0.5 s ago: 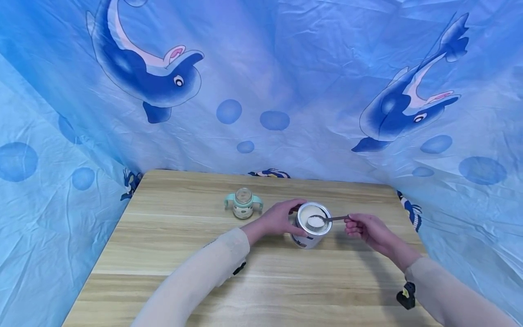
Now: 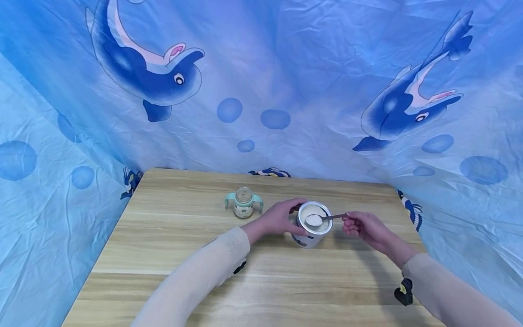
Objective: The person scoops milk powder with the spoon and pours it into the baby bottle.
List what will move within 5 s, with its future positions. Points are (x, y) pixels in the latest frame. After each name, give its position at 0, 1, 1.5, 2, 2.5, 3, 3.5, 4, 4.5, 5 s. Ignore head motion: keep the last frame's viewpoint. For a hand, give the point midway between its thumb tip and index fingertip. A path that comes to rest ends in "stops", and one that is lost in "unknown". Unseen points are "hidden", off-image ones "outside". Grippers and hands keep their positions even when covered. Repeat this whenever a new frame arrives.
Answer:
metal spoon: (330, 217) (331, 216) (336, 212) (332, 203) (314, 193) (292, 184) (271, 180) (264, 181) (261, 183) (260, 184)
left hand: (305, 219) (306, 219) (302, 215) (292, 207) (274, 198) (251, 193) (234, 192) (233, 195) (234, 199) (237, 202)
right hand: (343, 218) (346, 217) (350, 213) (347, 205) (328, 193) (305, 183) (285, 176) (276, 177) (272, 179) (271, 180)

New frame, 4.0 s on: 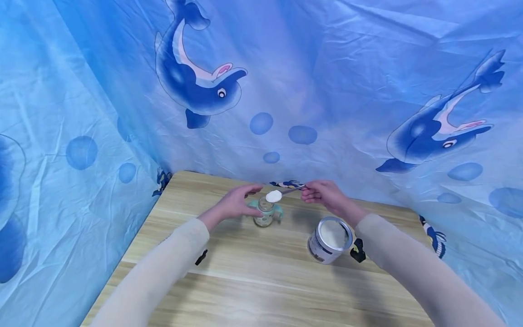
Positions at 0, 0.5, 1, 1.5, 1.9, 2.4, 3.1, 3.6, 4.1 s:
metal spoon: (289, 191) (286, 193) (284, 194) (283, 194) (282, 195) (280, 196) (281, 196) (279, 199) (280, 201)
right hand: (301, 187) (296, 190) (295, 191) (292, 192) (290, 192) (286, 193) (286, 195) (282, 197) (286, 201)

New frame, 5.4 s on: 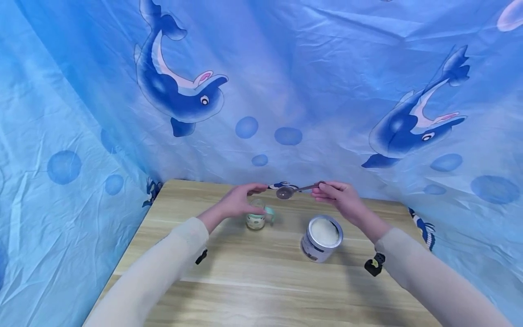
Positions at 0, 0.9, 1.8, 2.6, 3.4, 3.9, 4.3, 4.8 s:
metal spoon: (300, 189) (343, 212) (345, 220) (348, 228) (346, 230) (343, 230) stops
left hand: (262, 201) (304, 219) (315, 231) stops
right hand: (314, 188) (357, 211) (354, 220) (357, 226) (358, 226) (353, 228) stops

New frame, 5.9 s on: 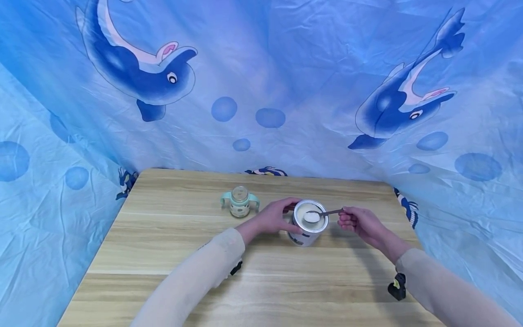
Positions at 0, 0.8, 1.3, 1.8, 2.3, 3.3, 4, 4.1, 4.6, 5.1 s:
metal spoon: (328, 213) (330, 209) (330, 204) (320, 196) (303, 188) (268, 182) (260, 181) (259, 181) (257, 182) (255, 184)
left hand: (300, 218) (300, 219) (296, 213) (283, 202) (258, 192) (232, 194) (233, 199) stops
right hand: (339, 213) (342, 210) (342, 204) (332, 195) (316, 187) (280, 177) (271, 177) (270, 177) (267, 178) (265, 179)

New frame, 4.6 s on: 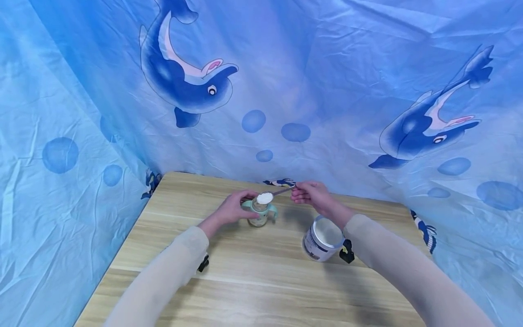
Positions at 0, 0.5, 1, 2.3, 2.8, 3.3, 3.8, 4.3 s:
right hand: (289, 188) (288, 189) (286, 190) (280, 194) stops

